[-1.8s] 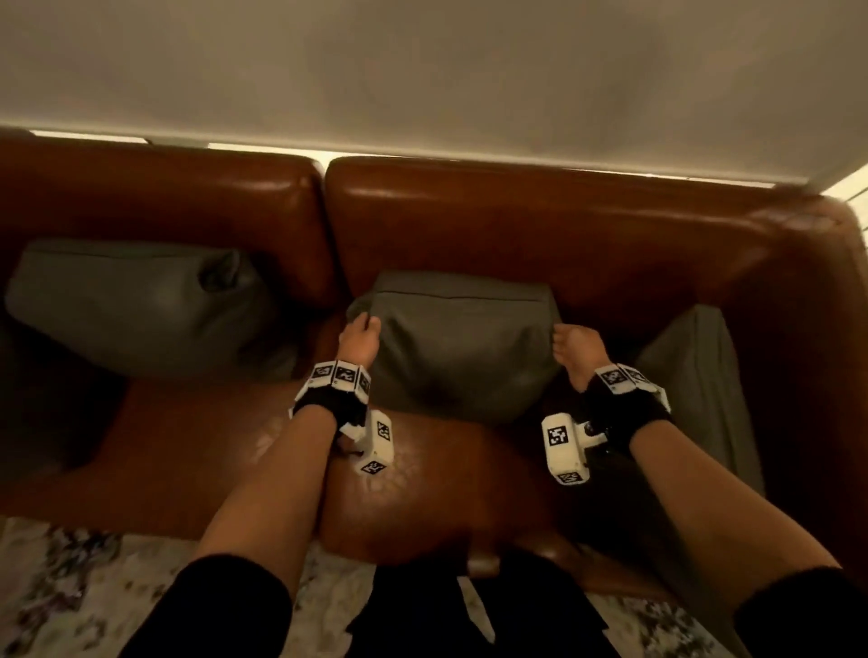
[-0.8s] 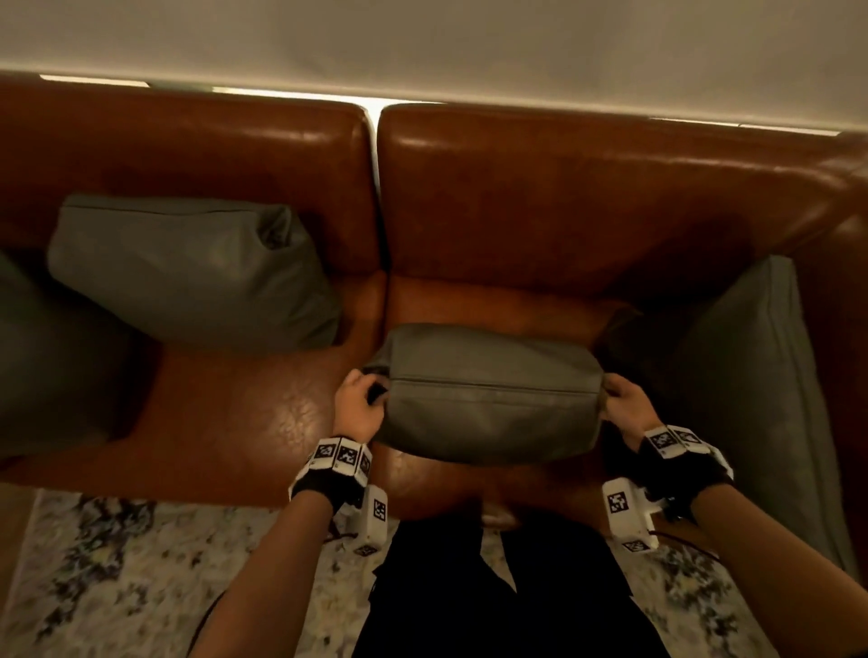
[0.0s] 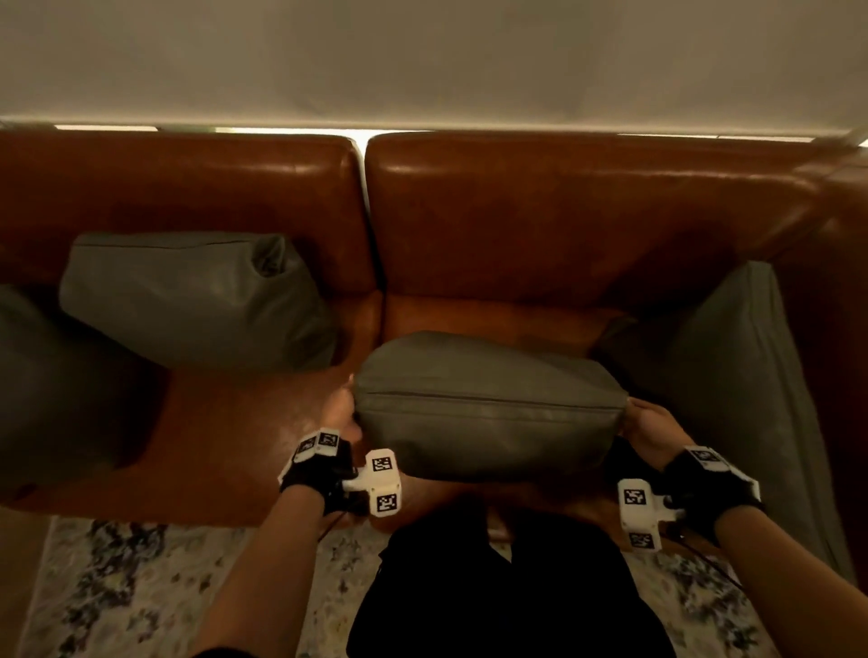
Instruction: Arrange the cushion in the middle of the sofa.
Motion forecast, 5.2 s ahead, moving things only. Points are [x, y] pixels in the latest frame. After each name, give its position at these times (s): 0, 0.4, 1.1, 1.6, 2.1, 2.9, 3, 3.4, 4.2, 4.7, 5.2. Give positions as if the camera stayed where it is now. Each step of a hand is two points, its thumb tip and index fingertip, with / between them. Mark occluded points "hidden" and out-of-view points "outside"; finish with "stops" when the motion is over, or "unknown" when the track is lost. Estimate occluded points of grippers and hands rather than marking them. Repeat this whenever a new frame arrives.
grey zippered cushion: [488, 407] [485, 384] [453, 365] [454, 363] [452, 370] [449, 376] [457, 375] [480, 389] [439, 351] [468, 363] [482, 361]
left hand: [354, 375]/[365, 381] [357, 337]/[361, 323] [364, 325]/[349, 323] [373, 308]/[351, 310] [349, 329]/[326, 332] [349, 330]/[338, 348] [315, 329]/[302, 352] [475, 317]/[446, 335] [285, 279]/[292, 291] [476, 330]/[483, 326] [371, 356]/[368, 364]
right hand: [614, 403]/[600, 400] [551, 333]/[554, 350] [541, 399]/[551, 416] [533, 426]/[537, 421] [580, 368]/[585, 374] [535, 344]/[549, 356] [592, 332]/[603, 359] [469, 378]/[489, 292] [604, 295]/[614, 264] [565, 355]/[577, 339] [585, 340]/[594, 337]

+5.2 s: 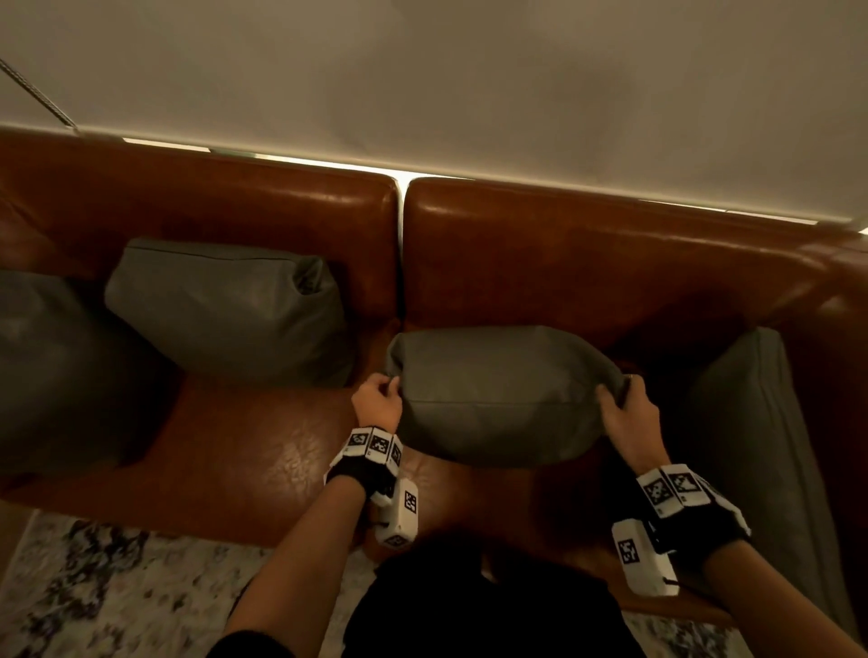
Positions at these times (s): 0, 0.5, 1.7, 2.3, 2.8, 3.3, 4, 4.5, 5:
grey zippered cushion: [502, 395] [507, 395] [538, 326] [531, 302] [538, 310] [531, 326] [545, 329] [544, 329] [554, 322]
left hand: [395, 379]/[390, 387] [388, 365]/[386, 380] [458, 316]/[445, 312] [475, 316]/[502, 258] [509, 324]/[536, 254] [494, 331]/[513, 290] [429, 295]/[416, 326] [421, 277]/[416, 295] [442, 260]/[434, 275]
right hand: [603, 384]/[611, 383] [634, 380]/[628, 386] [509, 386]/[479, 356] [512, 393]/[488, 376] [518, 403]/[508, 400] [560, 337]/[553, 289] [678, 292]/[672, 329] [692, 321]/[685, 348] [699, 301]/[689, 324]

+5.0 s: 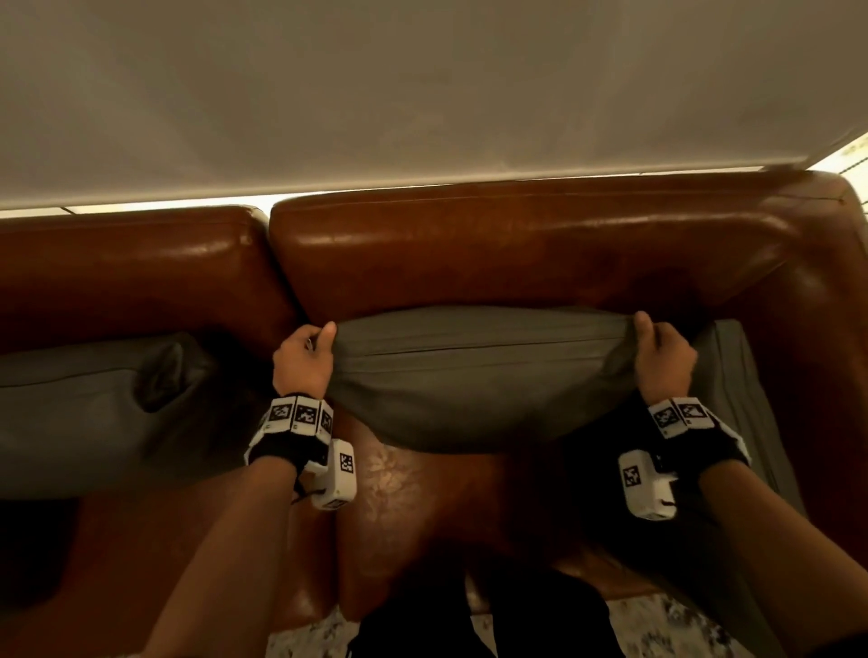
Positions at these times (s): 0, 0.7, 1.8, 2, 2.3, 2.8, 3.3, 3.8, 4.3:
left hand: [328, 324]/[325, 339] [352, 332]/[350, 336] [305, 350]/[312, 362] [298, 353]/[304, 369] [550, 398]/[548, 362] [301, 390]/[279, 381] [302, 364]/[300, 370] [316, 357]/[322, 379] [310, 338]/[310, 353]
right hand: [645, 317]/[638, 341] [535, 347]/[528, 322] [646, 343]/[637, 360] [639, 341]/[629, 359] [637, 344]/[636, 360] [631, 346]/[633, 363] [637, 350]/[644, 362] [628, 336]/[626, 354] [619, 327]/[617, 349]

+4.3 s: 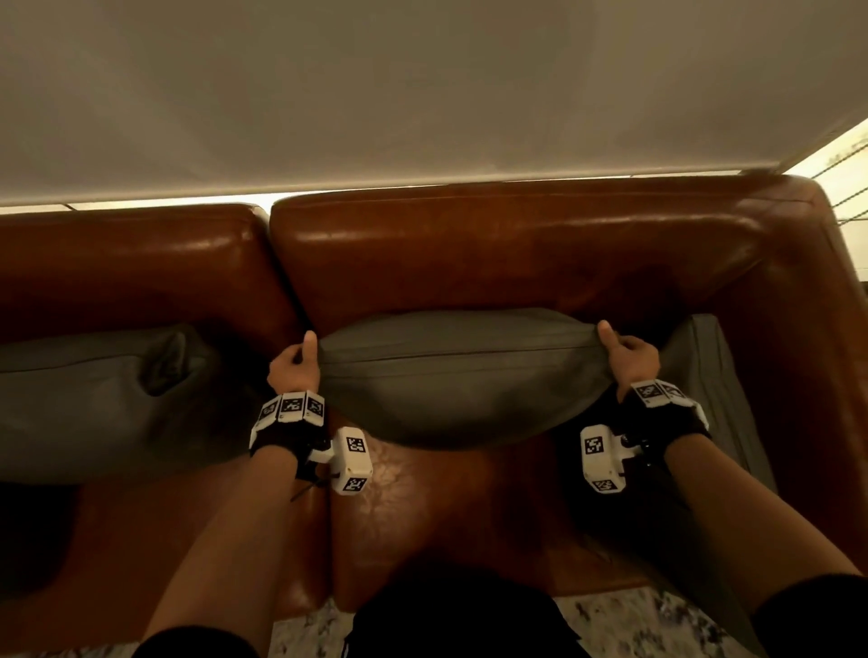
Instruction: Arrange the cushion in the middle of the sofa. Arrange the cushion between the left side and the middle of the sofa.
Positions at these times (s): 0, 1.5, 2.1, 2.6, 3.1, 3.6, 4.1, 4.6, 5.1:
grey zippered cushion: [125, 403] [125, 403] [125, 403] [131, 442] [170, 455] [171, 461] [153, 464] [165, 466] [174, 481]
right hand: [602, 319]/[601, 342] [606, 352]/[624, 335] [136, 383]/[156, 389] [113, 475]/[151, 454] [208, 491]/[224, 475] [221, 489]/[229, 471] [230, 452]/[242, 451] [228, 463]/[213, 458] outside

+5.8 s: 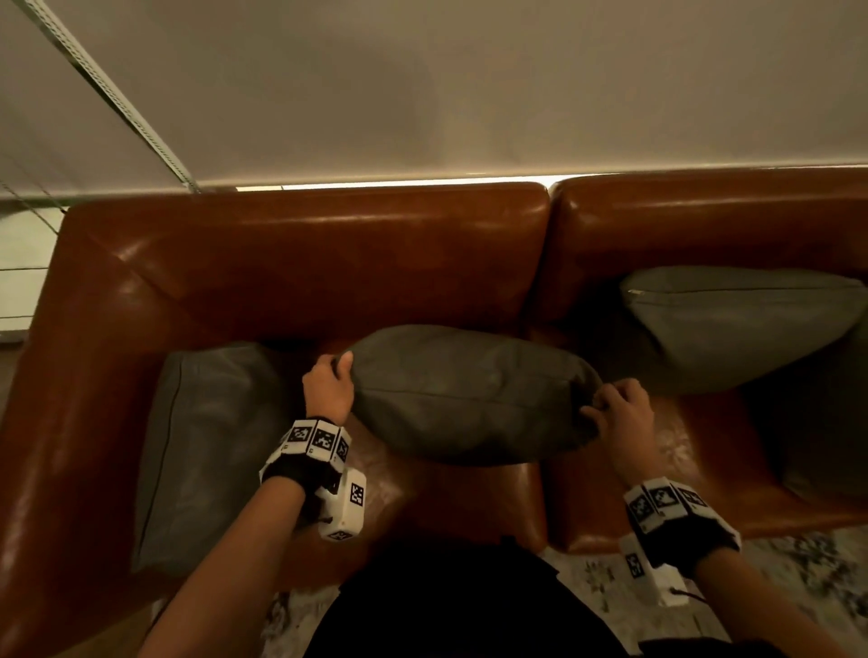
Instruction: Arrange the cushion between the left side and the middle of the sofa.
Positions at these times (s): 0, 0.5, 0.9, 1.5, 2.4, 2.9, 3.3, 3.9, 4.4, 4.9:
grey zippered cushion: [472, 393] [449, 392] [444, 388] [471, 398] [387, 404] [483, 387] [480, 383] [440, 398] [443, 409] [442, 400]
left hand: [346, 351]/[338, 358] [322, 351]/[320, 370] [354, 348]/[337, 382] [477, 348]/[452, 375] [471, 353]/[468, 371] [372, 403]/[368, 392] [362, 399]/[361, 400] [318, 370]/[325, 387] [336, 381]/[327, 382] [303, 367]/[307, 387]
right hand: [585, 415]/[597, 411] [572, 367]/[574, 387] [538, 355]/[538, 368] [438, 386]/[435, 332] [444, 430]/[467, 362] [582, 358]/[594, 363] [584, 353]/[594, 357] [548, 370]/[557, 378] [553, 370]/[558, 382] [562, 359]/[563, 375]

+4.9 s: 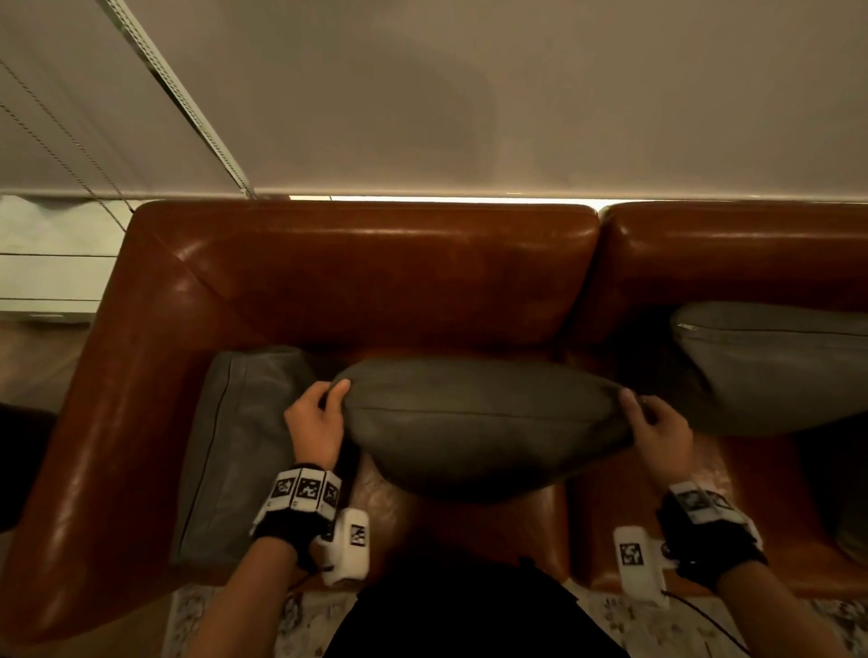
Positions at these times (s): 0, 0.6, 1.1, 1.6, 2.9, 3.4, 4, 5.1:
grey zippered cushion: [484, 426] [503, 333] [443, 321] [450, 317] [461, 337] [463, 338] [467, 342] [451, 332]
left hand: [347, 378]/[348, 398] [419, 356]/[382, 317] [377, 311]/[329, 285] [415, 327]/[426, 254] [373, 316]/[342, 295] [340, 287]/[331, 303] [357, 293]/[350, 314] [322, 304]/[320, 321]
right hand: [609, 392]/[609, 408] [358, 297]/[373, 301] [490, 384]/[451, 379] [484, 396]/[455, 391] [507, 348]/[541, 289] [581, 302]/[583, 328] [529, 300]/[546, 284] [589, 305]/[589, 316]

